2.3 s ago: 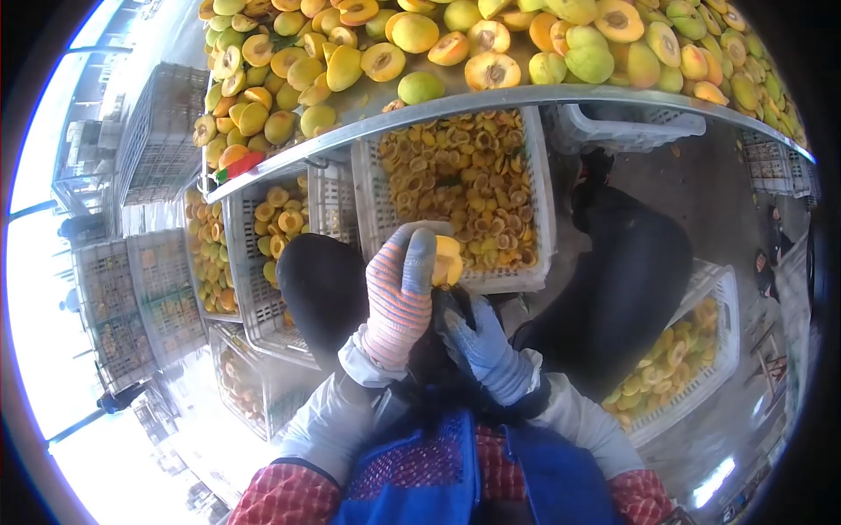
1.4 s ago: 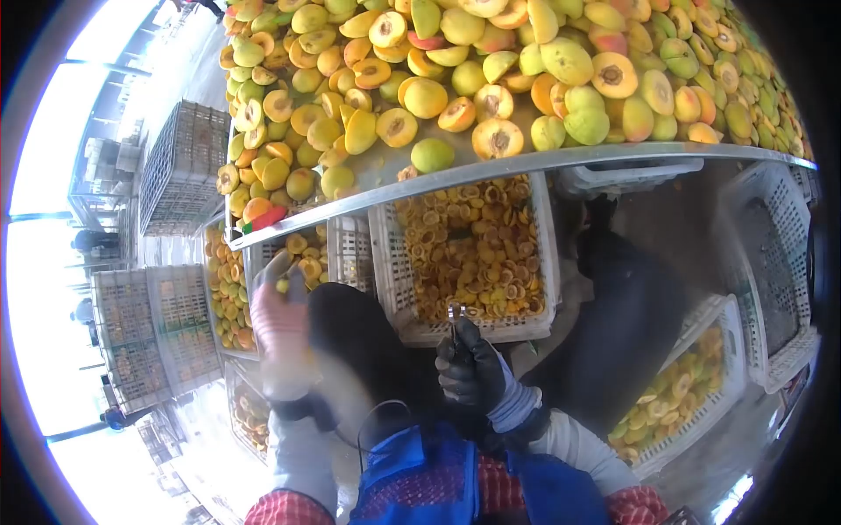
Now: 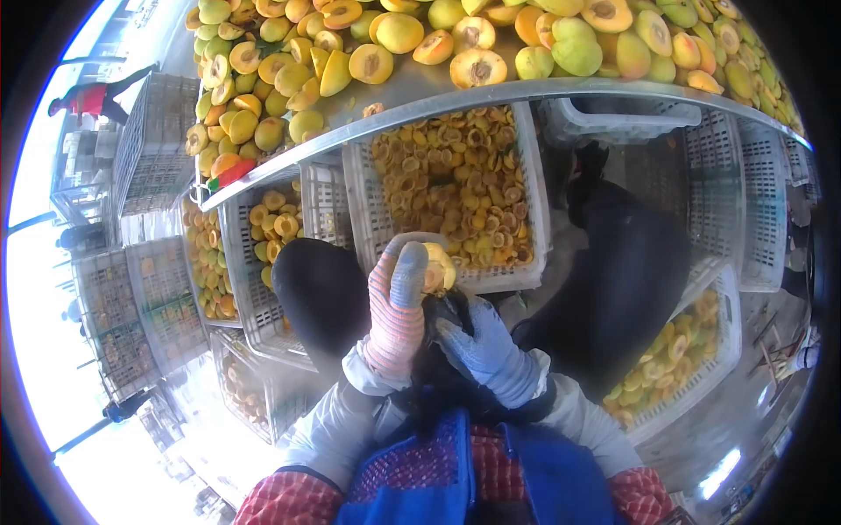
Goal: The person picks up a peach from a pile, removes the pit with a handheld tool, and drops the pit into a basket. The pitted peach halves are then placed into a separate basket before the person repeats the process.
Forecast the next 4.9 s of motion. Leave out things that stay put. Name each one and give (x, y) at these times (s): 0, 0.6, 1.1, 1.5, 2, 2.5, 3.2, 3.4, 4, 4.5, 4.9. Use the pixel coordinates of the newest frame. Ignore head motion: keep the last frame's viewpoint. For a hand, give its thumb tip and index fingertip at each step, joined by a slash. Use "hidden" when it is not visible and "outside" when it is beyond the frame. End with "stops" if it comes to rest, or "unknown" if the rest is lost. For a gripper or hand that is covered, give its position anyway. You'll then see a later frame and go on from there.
metal pitting tool: (440, 294) (447, 298) (448, 305) (442, 303) (423, 320) (447, 280) (467, 242) (459, 230) (425, 282) (437, 297) (440, 332)
green-yellow peach half: (436, 269) (444, 284) (443, 286) (442, 279) (425, 291) (340, 287) hidden hidden hidden hidden hidden
green-yellow peach half: (306, 126) (306, 126) (306, 126) (306, 126) (306, 126) (306, 126) (304, 120) (323, 152) (410, 258) (436, 285) (438, 286)
left hand: (416, 247)/(438, 244) (432, 252)/(458, 262) (436, 263)/(451, 267) (438, 261)/(446, 269) (426, 280)/(435, 277) (296, 274)/(331, 264) (321, 117)/(290, 113) (327, 158)/(313, 127) (380, 243)/(406, 229) (420, 255)/(448, 260) (423, 253)/(459, 272)
right hand: (431, 323)/(431, 294) (451, 333)/(440, 307) (453, 332)/(436, 345) (447, 326)/(434, 349) (429, 317)/(426, 357) (457, 285)/(443, 324) (471, 258)/(447, 283) (462, 259)/(439, 270) (417, 316)/(425, 286) (443, 334)/(431, 315) (453, 320)/(441, 377)

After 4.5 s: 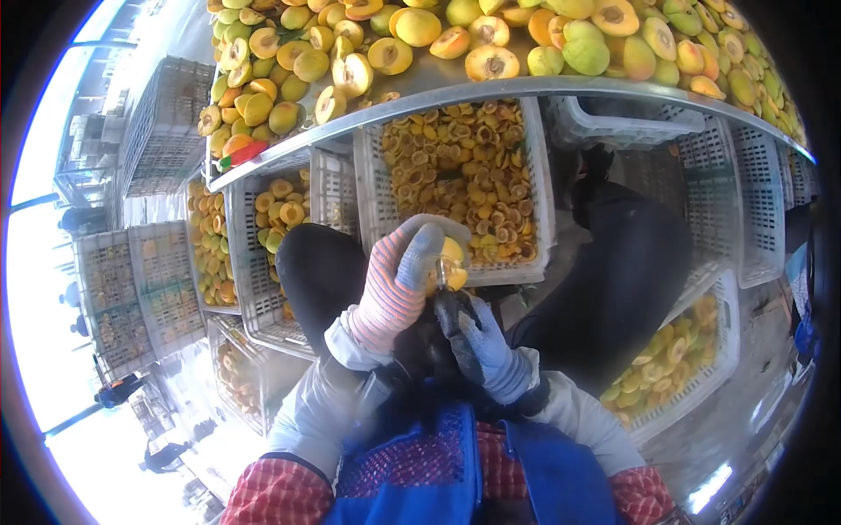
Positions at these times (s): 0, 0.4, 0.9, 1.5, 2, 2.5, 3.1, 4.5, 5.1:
metal pitting tool: (444, 278) (449, 306) (448, 244) (470, 209) (458, 217) (437, 284) (442, 292) (462, 226) (470, 225)
yellow peach half: (330, 105) (330, 105) (330, 105) (400, 152) (425, 249) (428, 259) (441, 271) hidden hidden
large yellow peach half: (352, 74) (352, 74) (352, 74) (352, 74) (352, 74) (352, 74) (352, 74) (357, 81) (421, 222)
left hand: (434, 228)/(459, 237) (435, 229)/(469, 252) (264, 186)/(253, 181) (406, 167)/(398, 119) (406, 226)/(421, 215) (401, 238)/(424, 237) (427, 244)/(440, 247) (372, 91)/(338, 68) (396, 208)/(407, 198)
right hand: (450, 316)/(437, 296) (463, 294)/(449, 351) (459, 255)/(440, 287) (483, 220)/(452, 253) (448, 262)/(447, 252) (428, 311)/(436, 288) (454, 305)/(426, 322) (471, 247)/(447, 262) (471, 260)/(448, 262)

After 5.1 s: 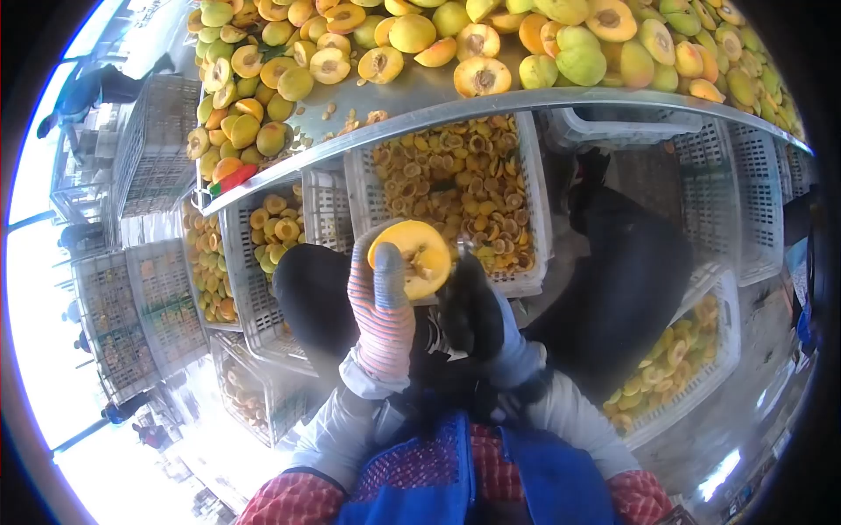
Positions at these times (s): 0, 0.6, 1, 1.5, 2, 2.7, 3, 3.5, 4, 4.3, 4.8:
metal pitting tool: (464, 249) (423, 292) (426, 296) (434, 302) (440, 326) (438, 330) (439, 333) (471, 287) (464, 262) (471, 253) (475, 254)
large yellow peach half: (413, 259) (407, 280) (418, 285) (427, 280) (438, 291) (437, 293) (442, 300) (375, 282) hidden hidden hidden
left hand: (386, 249)/(398, 231) (370, 272)/(387, 254) (393, 277)/(407, 262) (429, 270)/(428, 253) (428, 278)/(444, 261) (436, 281)/(446, 270) (418, 276)/(452, 278) (343, 272)/(355, 260) (237, 92)/(217, 83) (291, 36)/(256, 31) (335, 104)/(325, 86)
right hand: (466, 285)/(443, 287) (434, 320)/(430, 299) (433, 330)/(423, 317) (445, 329)/(426, 341) (451, 313)/(445, 357) (451, 316)/(452, 361) (454, 318)/(450, 362) (478, 286)/(464, 313) (467, 270)/(448, 295) (473, 262)/(452, 285) (475, 266)/(454, 285)

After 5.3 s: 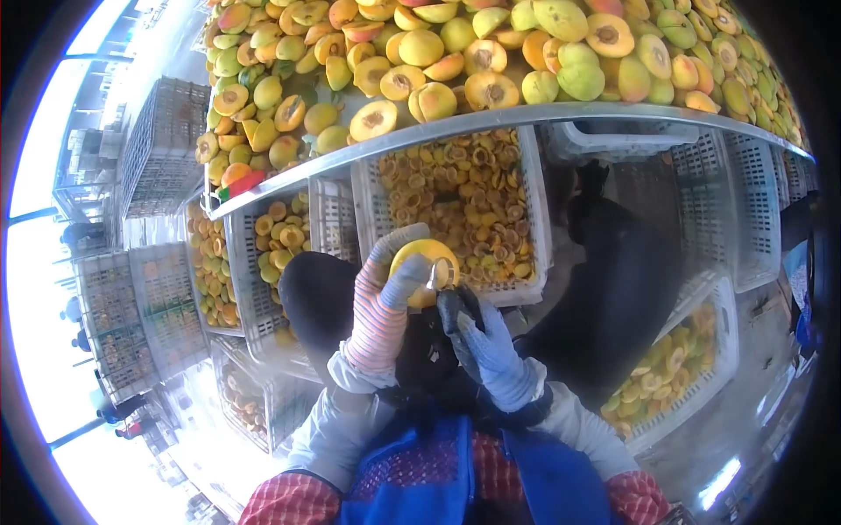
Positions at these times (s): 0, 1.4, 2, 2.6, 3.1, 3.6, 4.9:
metal pitting tool: (435, 280) (452, 308) (446, 310) (451, 316) (458, 331) (446, 341) (465, 255)
yellow peach half: (426, 272) (441, 299) (436, 299) (440, 298) (455, 300) (444, 307) hidden
left hand: (420, 259)/(422, 231) (433, 276)/(454, 272) (436, 279)/(444, 277) (433, 274)/(447, 276) (444, 272)/(469, 294) (440, 285)/(462, 297) (390, 117)/(373, 98)
right hand: (455, 313)/(447, 284) (471, 344)/(449, 338) (456, 336)/(442, 326) (450, 342)/(440, 324) (470, 316)/(463, 365) (463, 324)/(459, 370) (472, 269)/(446, 277)

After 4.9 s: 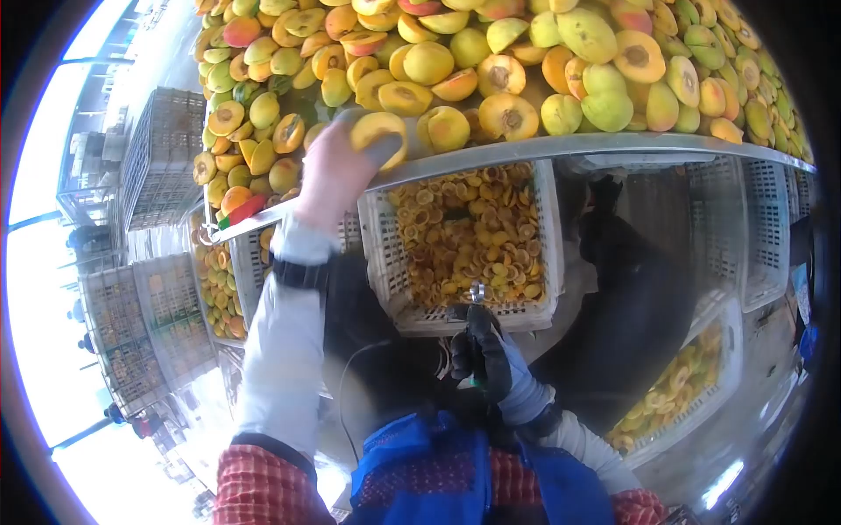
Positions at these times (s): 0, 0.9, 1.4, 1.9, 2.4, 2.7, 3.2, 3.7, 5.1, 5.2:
metal pitting tool: (477, 297) (451, 352) (456, 355) (460, 348) (457, 353) (455, 351) (448, 361) (442, 374) (467, 313) (473, 306)
yellow-orange peach half: (378, 138) (443, 341) (450, 347) (455, 347) (455, 352) (457, 352) (447, 357) (440, 355) hidden hidden
left hand: (396, 148)/(377, 124) (421, 324)/(440, 315) (430, 330)/(446, 318) (439, 333)/(451, 321) (448, 334)/(455, 329) (459, 328)/(464, 329) (447, 327)/(455, 328) (442, 336)/(437, 334) (321, 152)/(293, 156) (335, 135)/(302, 133)
right hand: (484, 314)/(456, 316) (449, 381)/(453, 350) (451, 385)/(454, 348) (449, 385)/(463, 344) (452, 390)/(451, 352) (462, 383)/(450, 354) (460, 368)/(445, 405) (451, 387)/(439, 406) (475, 321)/(455, 353) (480, 316)/(459, 347)

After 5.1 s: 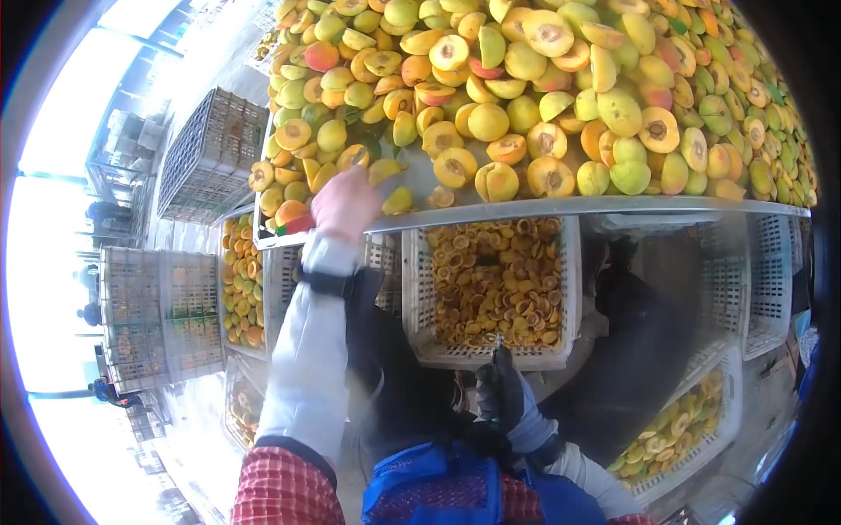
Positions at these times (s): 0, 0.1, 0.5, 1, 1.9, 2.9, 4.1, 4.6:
metal pitting tool: (498, 343) (504, 337) (504, 327) (484, 363) (478, 378) (488, 399) (514, 328) (480, 360)
green-yellow peach half: (385, 173) (390, 168) (455, 270) (486, 344) (483, 361) (494, 369) hidden hidden
green-yellow peach half: (397, 201) (397, 201) (397, 201) (397, 201) (397, 201) (397, 201) (403, 184) (486, 342)
left hand: (390, 184)/(362, 183) (400, 172)/(369, 164) (454, 268)/(458, 240) (484, 330)/(491, 323) (478, 340)/(490, 345) (489, 348)/(498, 359) (412, 200)/(402, 184) (475, 321)/(493, 323)
right hand: (505, 350)/(483, 378) (509, 346)/(487, 373) (518, 353)/(490, 351) (482, 388)/(477, 369) (486, 396)/(476, 376) (499, 386)/(489, 424) (517, 341)/(490, 360) (474, 389)/(476, 360)

